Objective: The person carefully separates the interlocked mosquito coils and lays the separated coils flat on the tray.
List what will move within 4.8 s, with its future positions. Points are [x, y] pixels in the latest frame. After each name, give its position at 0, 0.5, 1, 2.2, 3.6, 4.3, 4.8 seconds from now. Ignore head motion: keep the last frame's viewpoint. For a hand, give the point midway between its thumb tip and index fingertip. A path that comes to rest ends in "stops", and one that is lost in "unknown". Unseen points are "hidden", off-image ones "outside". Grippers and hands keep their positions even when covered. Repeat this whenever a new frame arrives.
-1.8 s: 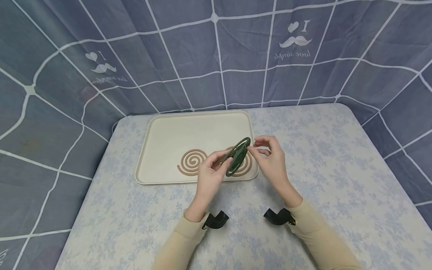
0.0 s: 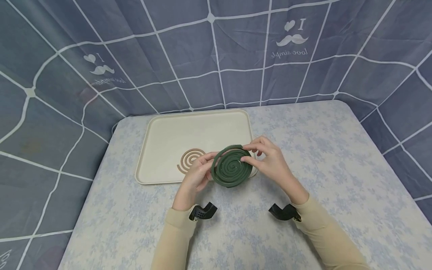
right hand: [240, 156] [242, 158] [244, 156] [243, 160] [243, 163] [240, 166] [239, 167]

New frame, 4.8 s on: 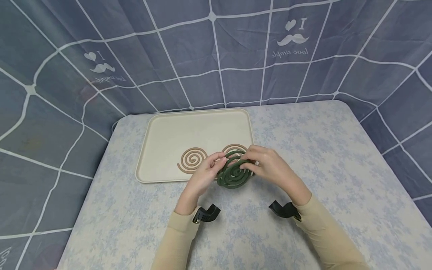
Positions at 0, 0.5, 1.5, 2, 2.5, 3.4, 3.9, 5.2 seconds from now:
green interlocked mosquito coils: [234, 170] [232, 166] [231, 157] [235, 156] [234, 160] [239, 160] [239, 165] [233, 166]
left hand: [227, 159] [225, 154] [217, 148] [223, 153] [221, 157] [224, 158] [226, 163] [225, 158]
right hand: [239, 166] [242, 165] [244, 160] [246, 156] [243, 157] [248, 156] [243, 156] [239, 160]

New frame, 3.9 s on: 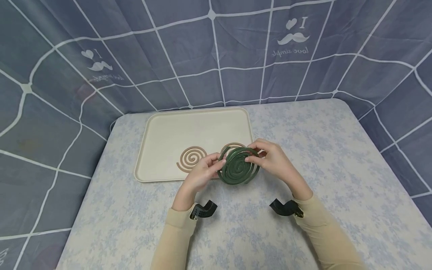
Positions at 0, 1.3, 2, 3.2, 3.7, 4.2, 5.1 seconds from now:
green interlocked mosquito coils: [238, 166] [233, 166] [231, 160] [233, 161] [240, 156] [233, 155] [242, 169]
left hand: [225, 163] [224, 158] [220, 153] [220, 153] [229, 153] [228, 155] [236, 166]
right hand: [243, 157] [239, 160] [241, 161] [246, 157] [244, 149] [236, 153] [246, 165]

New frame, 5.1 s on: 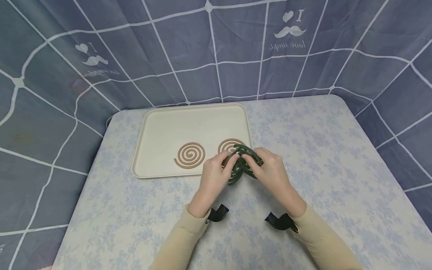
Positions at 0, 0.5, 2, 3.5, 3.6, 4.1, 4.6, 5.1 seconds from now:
green interlocked mosquito coils: [240, 163] [238, 163] [238, 149] [240, 145] stops
left hand: [235, 159] [231, 155] stops
right hand: [245, 158] [244, 159] [241, 157] [247, 150] [247, 150] [248, 151] [249, 153] [248, 155]

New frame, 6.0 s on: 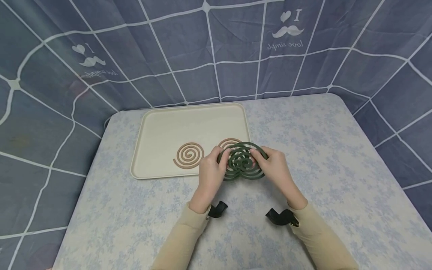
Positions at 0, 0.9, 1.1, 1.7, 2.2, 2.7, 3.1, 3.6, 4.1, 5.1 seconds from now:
green interlocked mosquito coils: [242, 160] [241, 154] [237, 146] [233, 144] [239, 152] [235, 156] stops
left hand: [227, 154] [233, 150] [226, 145] [219, 142] [231, 148] stops
right hand: [249, 156] [241, 151] [232, 155] [250, 138] [244, 148] [240, 151] [242, 141] [244, 146] [245, 147] [241, 153]

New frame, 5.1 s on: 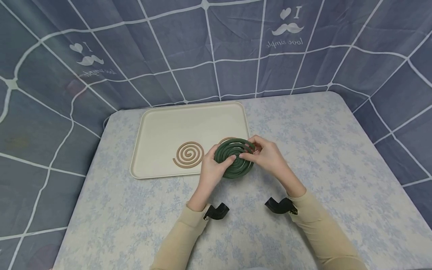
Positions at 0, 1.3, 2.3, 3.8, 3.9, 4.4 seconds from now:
left hand: [230, 151] [229, 155] [225, 150] [218, 138] [219, 140] [224, 147]
right hand: [241, 153] [240, 162] [243, 158] [242, 152] [243, 152] [243, 156]

